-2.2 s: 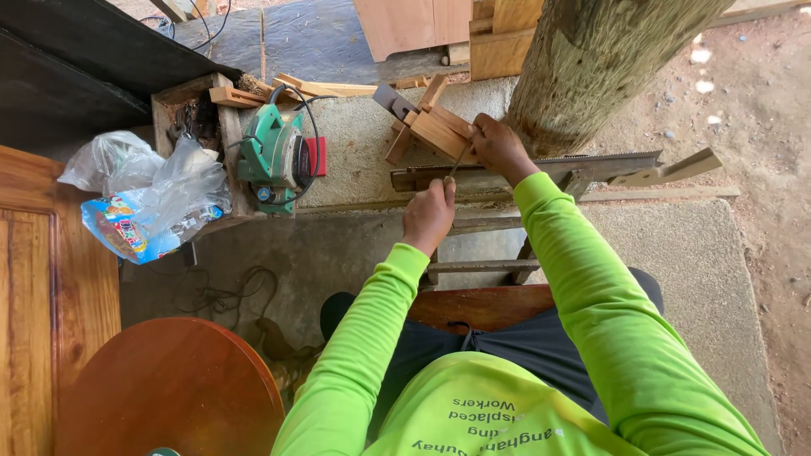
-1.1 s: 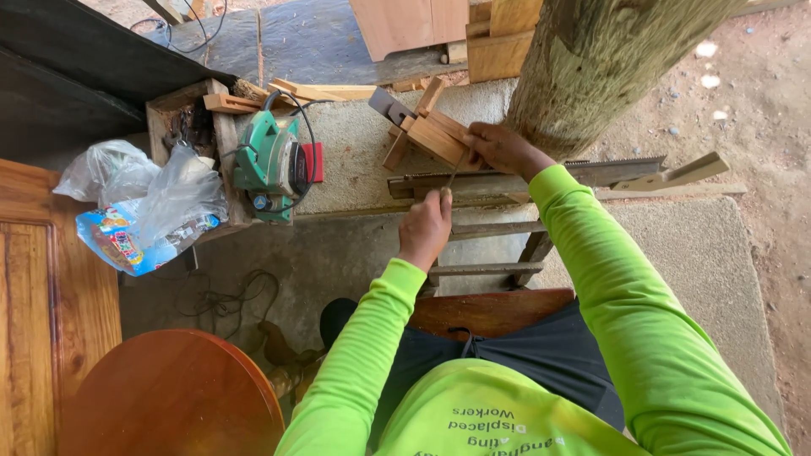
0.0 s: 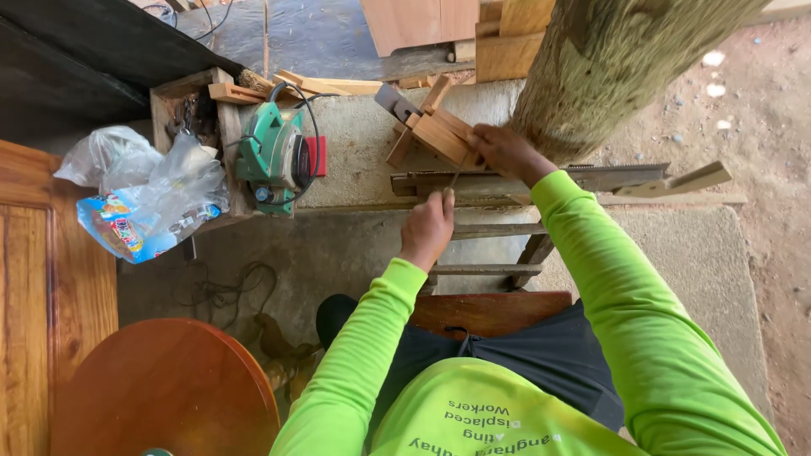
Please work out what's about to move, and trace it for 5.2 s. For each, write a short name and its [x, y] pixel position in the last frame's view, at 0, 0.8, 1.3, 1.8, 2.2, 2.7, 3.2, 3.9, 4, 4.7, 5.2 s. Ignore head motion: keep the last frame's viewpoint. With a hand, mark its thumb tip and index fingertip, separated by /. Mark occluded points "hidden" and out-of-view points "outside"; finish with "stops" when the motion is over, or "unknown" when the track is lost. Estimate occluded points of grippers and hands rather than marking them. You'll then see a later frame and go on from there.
thin metal file with wooden handle: [457, 172] [450, 198] [459, 176] [451, 195] [454, 186] [457, 181] [446, 199] [451, 192] [448, 194] [455, 179] [449, 192]
left hand: [451, 198]/[443, 212] [443, 222]/[432, 232] [452, 198]/[442, 210] [445, 217]/[434, 229] [449, 210]/[440, 221] [450, 204]/[440, 212] [440, 223]/[432, 223] [442, 215]/[436, 216] [440, 218]/[434, 222] [448, 201]/[437, 212] [442, 217]/[432, 226]
right hand: [466, 142]/[470, 152] [459, 168]/[468, 174] [469, 141]/[477, 149] [463, 163]/[470, 165] [462, 155]/[468, 159] [478, 160]/[475, 151] [477, 189]/[465, 167] [481, 183]/[471, 158] [482, 187]/[470, 163] [483, 178]/[475, 149] [482, 188]/[468, 162]

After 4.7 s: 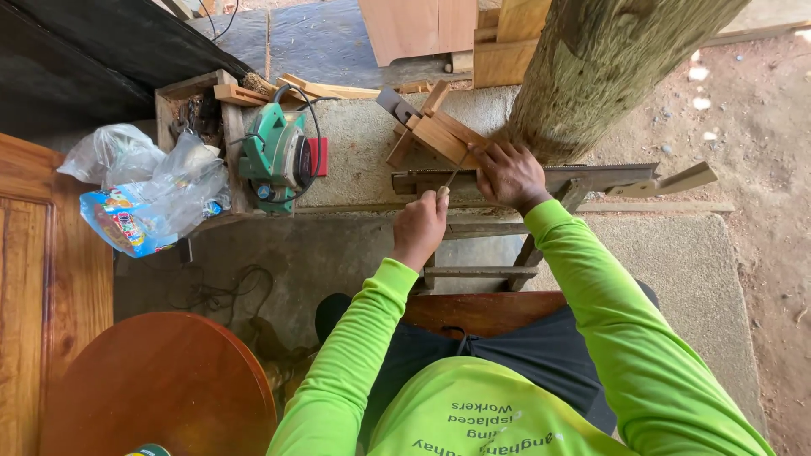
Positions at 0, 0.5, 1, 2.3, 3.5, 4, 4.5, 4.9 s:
thin metal file with wooden handle: [454, 174] [447, 185] [456, 166] [457, 167] [458, 163] [456, 172] [464, 157] [454, 168]
left hand: [446, 194]/[436, 206] [440, 209]/[431, 219] [450, 188]/[439, 200] [450, 191]/[441, 201] [451, 188]/[443, 196] [451, 196]/[440, 207] [458, 183]/[448, 194] [448, 192]/[438, 204]

